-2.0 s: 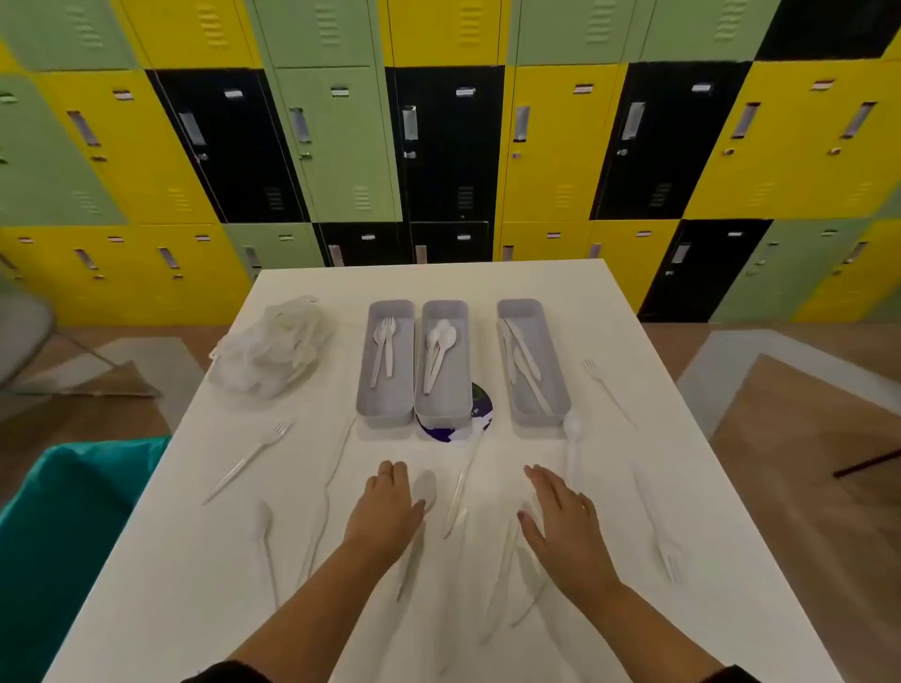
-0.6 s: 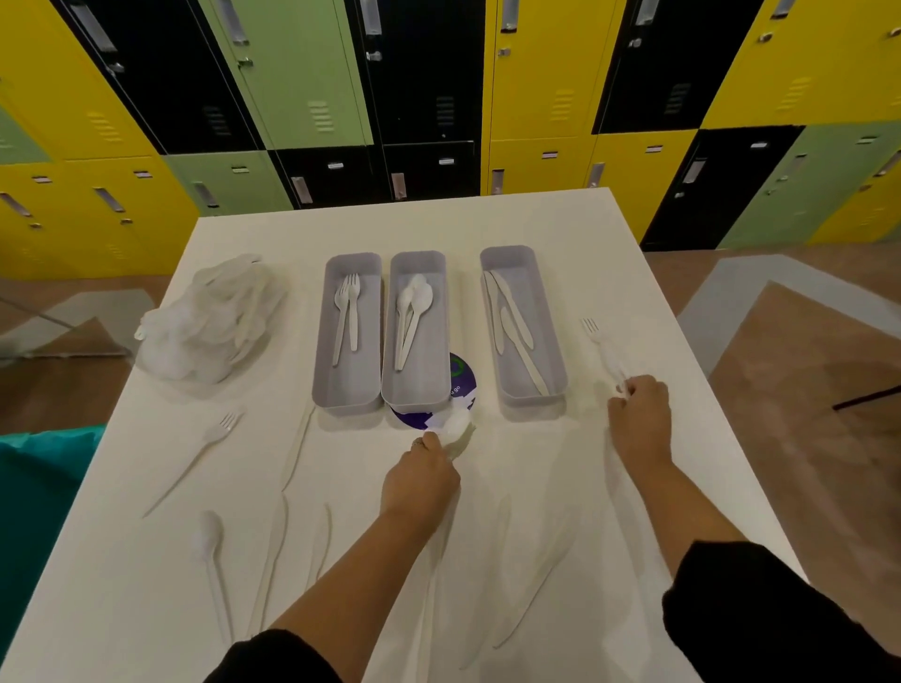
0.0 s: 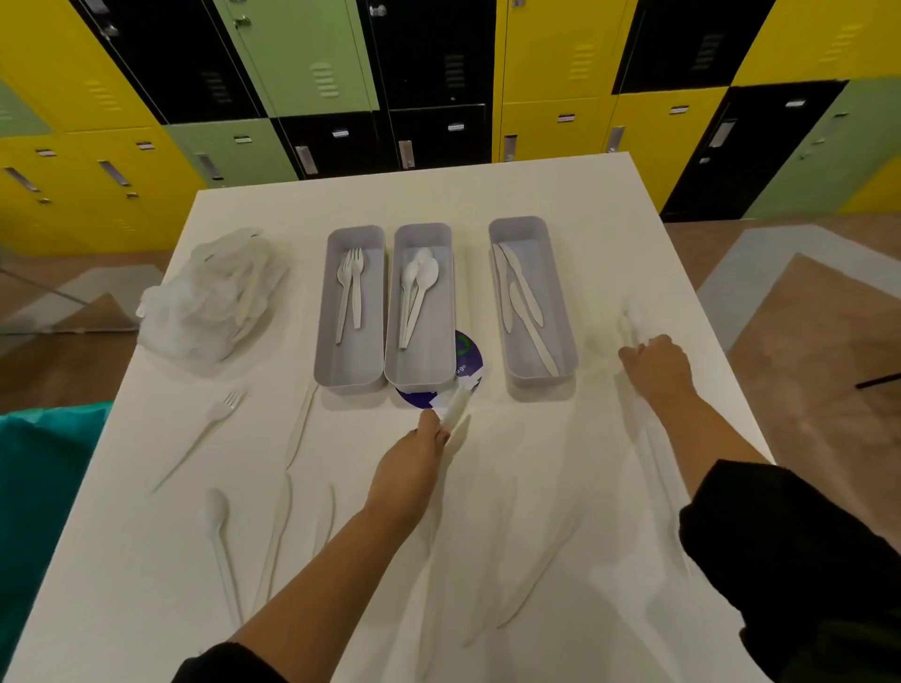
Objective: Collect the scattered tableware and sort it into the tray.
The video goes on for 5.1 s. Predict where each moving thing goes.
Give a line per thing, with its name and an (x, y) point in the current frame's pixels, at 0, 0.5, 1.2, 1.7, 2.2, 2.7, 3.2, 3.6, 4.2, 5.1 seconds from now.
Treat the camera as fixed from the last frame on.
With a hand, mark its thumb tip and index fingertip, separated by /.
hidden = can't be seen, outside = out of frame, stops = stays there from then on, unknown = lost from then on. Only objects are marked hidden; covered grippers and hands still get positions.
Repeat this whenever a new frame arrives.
white plastic fork: (667, 493) (667, 493) (625, 559) hidden hidden hidden hidden hidden hidden hidden
handful of white plastic cutlery: hidden (449, 450) (461, 524) (441, 498) (399, 471) (393, 467) (415, 456) (393, 468) (294, 459) (214, 480)
handful of white plastic cutlery: hidden (701, 405) (639, 495) (623, 513) (471, 524) (470, 488) (557, 499) (543, 503) (423, 446) (314, 518)
left hand: (445, 425)/(440, 427) (453, 475)/(428, 479) (439, 546)/(428, 535) (431, 517)/(422, 532) (408, 488)/(388, 508) (397, 492)/(386, 505) (410, 490)/(397, 500) (393, 495)/(381, 500) (308, 500)/(276, 480) (218, 504)/(198, 504)
right hand: (629, 351)/(647, 354) (697, 438)/(682, 442) (651, 526)/(649, 510) (642, 530)/(646, 527) (498, 536)/(486, 521) (500, 506)/(494, 486) (550, 520)/(585, 534) (556, 537)/(566, 553) (424, 491)/(437, 492) (298, 552)/(343, 521)

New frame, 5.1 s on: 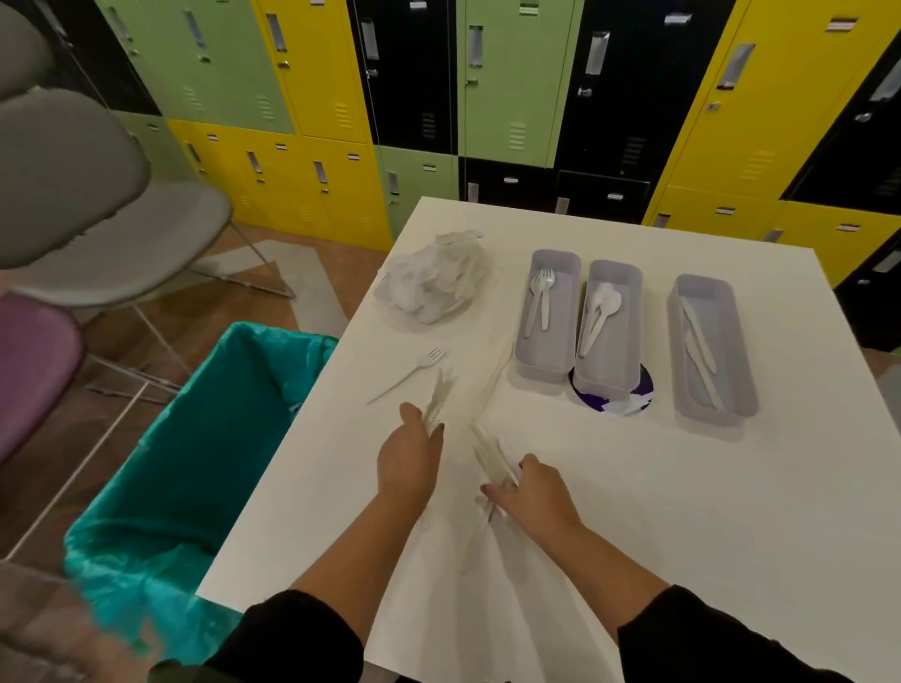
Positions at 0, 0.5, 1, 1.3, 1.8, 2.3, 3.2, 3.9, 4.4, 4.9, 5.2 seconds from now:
white plastic fork: (407, 376) (407, 376) (407, 376) (407, 376) (414, 358) hidden hidden hidden hidden hidden hidden
white plastic knife: (493, 386) (493, 386) (495, 367) hidden hidden hidden hidden hidden hidden hidden hidden
handful of white plastic cutlery: (436, 403) (419, 425) (411, 419) (430, 412) (415, 360) (437, 368) (634, 344) (688, 313) (700, 302) (713, 310) (703, 294)
handful of white plastic cutlery: (496, 462) (478, 450) (491, 386) (472, 369) (467, 375) (492, 402) (737, 360) (750, 358) (744, 363) stops
left hand: (437, 421)/(417, 418) (439, 461)/(387, 421) (418, 451)/(395, 440) (422, 431)/(408, 429) (411, 369)/(393, 358) (436, 393)/(422, 397) (645, 357)/(651, 369) (705, 324)/(703, 336) (712, 326)/(703, 332) (742, 337)/(723, 348) (717, 317)/(716, 321)
right hand: (482, 483)/(514, 475) (512, 479)/(515, 481) (496, 408)/(507, 398) (482, 389)/(489, 373) (482, 389)/(490, 377) (500, 427)/(510, 434) (695, 377)/(698, 383) (733, 347)/(713, 347) (735, 341)/(713, 349) (736, 335)/(724, 344) (740, 349)/(723, 357)

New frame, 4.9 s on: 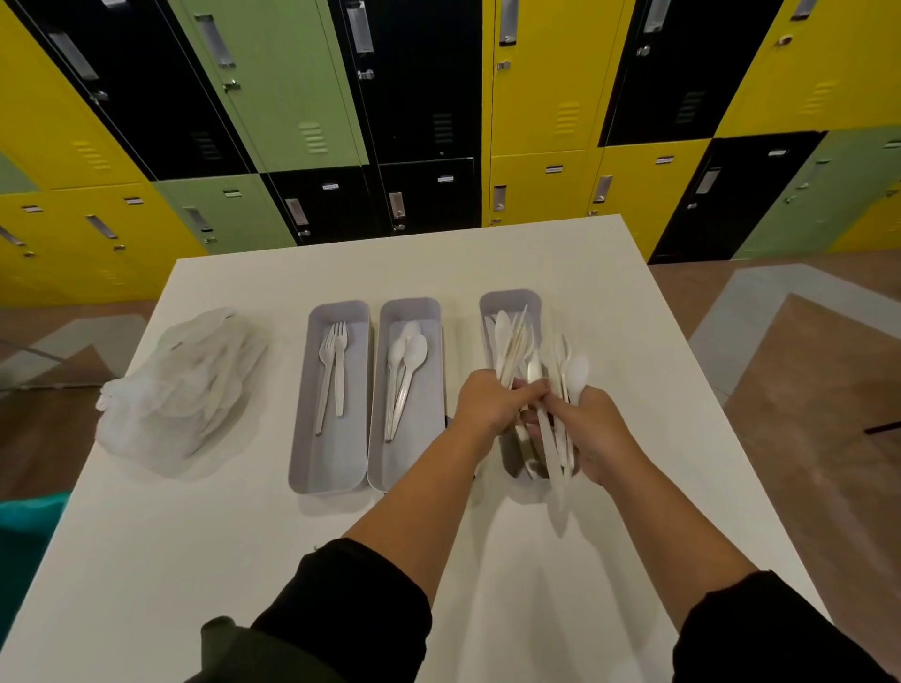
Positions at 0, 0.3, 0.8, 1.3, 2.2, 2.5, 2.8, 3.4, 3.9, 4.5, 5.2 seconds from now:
handful of white plastic cutlery: (510, 352) (494, 335) (507, 336) (496, 341) (304, 373) (278, 381) (296, 385) (347, 408) (325, 414) (296, 414) (331, 422)
handful of white plastic cutlery: (558, 408) (563, 409) (566, 406) (559, 401) (383, 399) (364, 403) (390, 378) hidden hidden hidden hidden
white plastic fork: hidden hidden hidden hidden hidden hidden hidden (367, 413) (399, 390) hidden hidden
left hand: (546, 379)/(531, 397) (518, 356)/(513, 368) (532, 366)/(528, 379) (528, 353)/(519, 377) (324, 373)/(344, 396) (295, 381)/(316, 405) (311, 382)/(334, 405) (359, 407)/(388, 423) (344, 417)/(363, 431) (321, 398)/(347, 415) (350, 398)/(383, 438)
right hand: (537, 382)/(530, 393) (548, 393)/(536, 403) (554, 381)/(536, 395) (551, 385)/(527, 385) (372, 403)/(363, 405) (349, 387)/(338, 396) (382, 361)/(388, 375) (371, 391)/(362, 403) (410, 373)/(392, 378) (307, 390)/(308, 414) (358, 380)/(358, 394)

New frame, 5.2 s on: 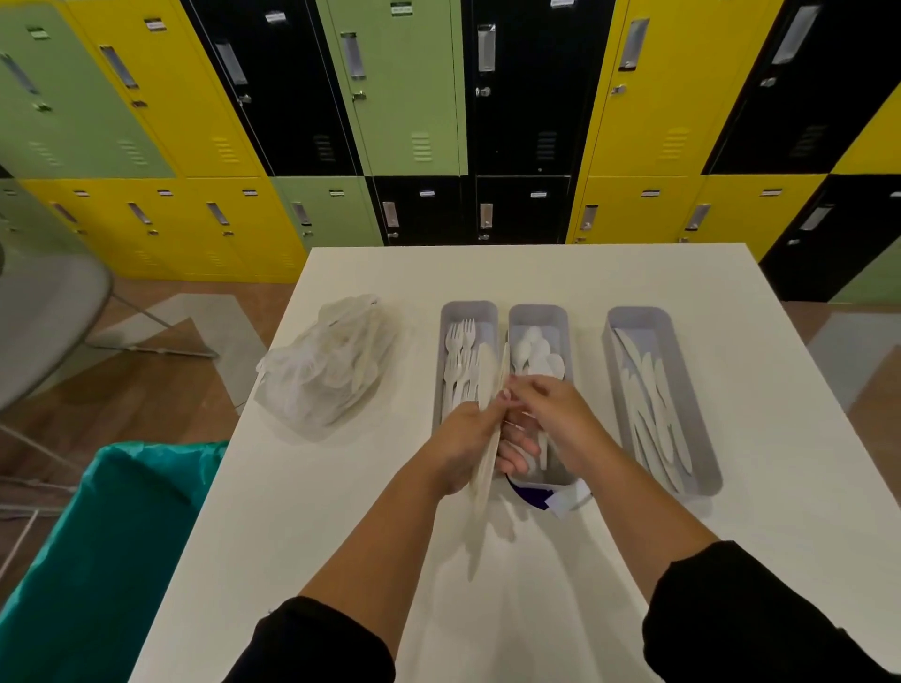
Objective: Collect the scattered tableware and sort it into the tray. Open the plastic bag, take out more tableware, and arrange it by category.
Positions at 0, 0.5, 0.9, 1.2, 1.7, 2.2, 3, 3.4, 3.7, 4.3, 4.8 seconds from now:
translucent plastic bag of cutlery: (327, 362) (327, 362) (327, 362) (327, 362) (327, 362) (327, 362) (327, 362) (333, 354) (336, 355) (342, 358) (367, 381)
handful of white plastic cutlery: (489, 408) (500, 397) (534, 400) (546, 406) (554, 389) (550, 378) hidden hidden hidden hidden hidden
white plastic knives: hidden (528, 421) (649, 372) (650, 366) (665, 400) hidden hidden hidden hidden hidden hidden
left hand: (509, 388)/(536, 430) (528, 403)/(548, 419) (559, 410)/(582, 434) (572, 397)/(592, 428) (545, 368)/(589, 402) (552, 410)/(563, 422) (484, 390)/(469, 365) (364, 367)/(320, 335) (337, 374)/(271, 354) (294, 357)/(304, 352) (271, 377)/(291, 385)
right hand: (508, 374)/(500, 387) (527, 393)/(523, 397) (658, 382)/(639, 371) (644, 371)/(641, 365) (551, 396)/(544, 384) (637, 401)/(613, 393) (543, 394)/(536, 376) (434, 379)/(439, 348) (369, 374)/(382, 333) (341, 375)/(356, 328) (401, 333)/(419, 315)

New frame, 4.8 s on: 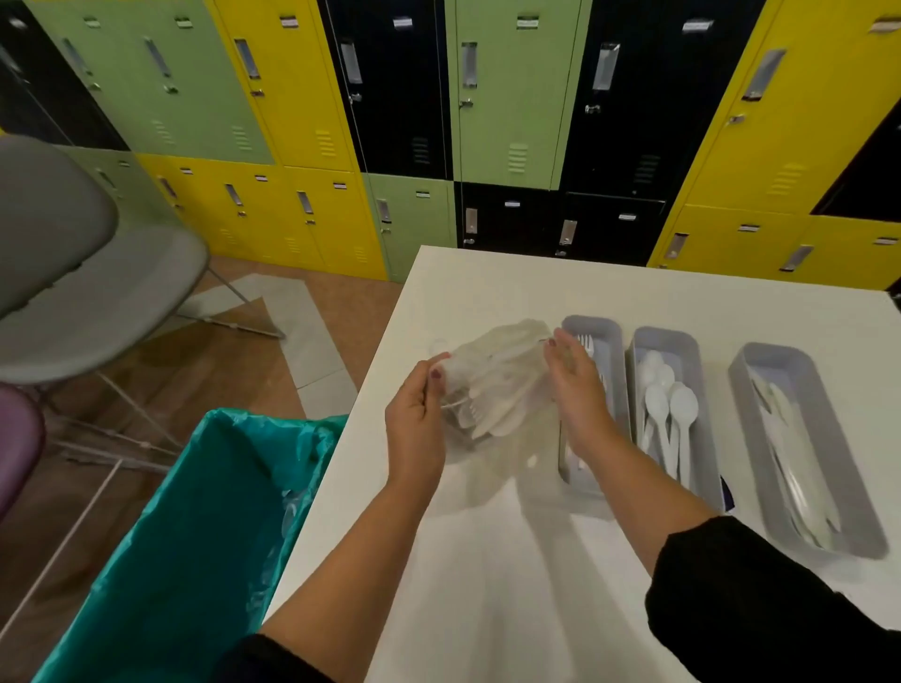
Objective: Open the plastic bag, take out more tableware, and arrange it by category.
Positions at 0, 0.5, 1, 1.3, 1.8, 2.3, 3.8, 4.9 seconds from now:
translucent plastic bag of cutlery: (493, 383) (707, 580) (737, 669) (699, 661) (689, 634) (684, 667) (653, 624) (634, 633)
bundle of white plastic forks and spoons: hidden hidden hidden hidden hidden hidden outside (711, 673)
left hand: (434, 367)/(455, 378) (666, 551)/(699, 548) (754, 679)/(732, 635) (766, 670)/(718, 626) (664, 644)/(661, 671) (704, 629)/(703, 649) outside/(598, 625) (694, 591)/(695, 601)
right hand: (549, 341)/(559, 325) (820, 584)/(820, 575) outside outside/(783, 639) (862, 655)/(854, 669) (743, 672)/(709, 615) outside outside/(705, 641)

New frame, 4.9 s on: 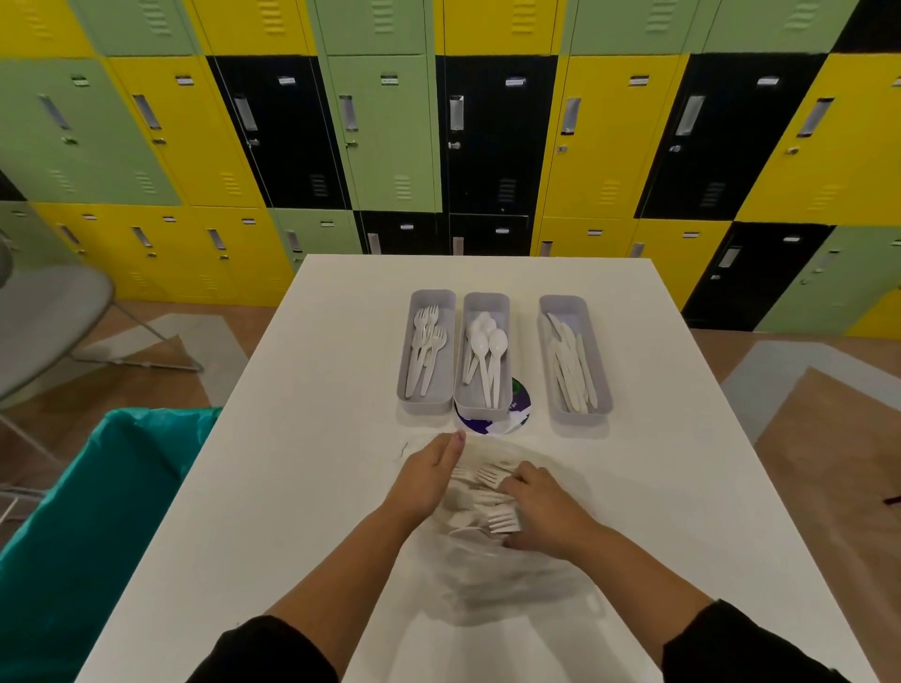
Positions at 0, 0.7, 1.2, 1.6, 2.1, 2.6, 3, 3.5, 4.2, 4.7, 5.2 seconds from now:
translucent plastic bag of cutlery: (486, 528) (504, 534) (490, 545) stops
bundle of white plastic forks and spoons: (493, 500) (506, 458) (516, 426) (510, 407) (509, 390) (498, 399) (497, 395) (495, 397) (489, 408) (488, 402) (493, 407)
white plastic fork: hidden hidden hidden hidden (470, 375) (423, 331) (429, 342) (429, 342) hidden hidden hidden
white plastic fork: hidden hidden hidden hidden hidden hidden hidden (463, 361) (420, 334) (420, 334) hidden
white plastic fork: hidden hidden hidden hidden hidden hidden hidden hidden hidden (481, 344) (426, 322)
left hand: (459, 431)/(471, 446) (429, 407)/(463, 432) (502, 443)/(517, 449) (487, 411)/(512, 412) (466, 399)/(474, 409) (421, 356)/(429, 355) (495, 354)/(497, 370) (475, 361)/(472, 370) (490, 339)/(486, 359) (491, 342)/(494, 351) (433, 317)/(423, 308)
right hand: (495, 539)/(493, 484) (499, 453)/(502, 426) (503, 408)/(497, 404) (489, 402)/(468, 411) (488, 383)/(474, 384) (480, 387)/(476, 392) (486, 375)/(473, 371) (479, 387)/(472, 376) (472, 381)/(462, 385) (476, 373)/(462, 377) (480, 383)/(463, 381)

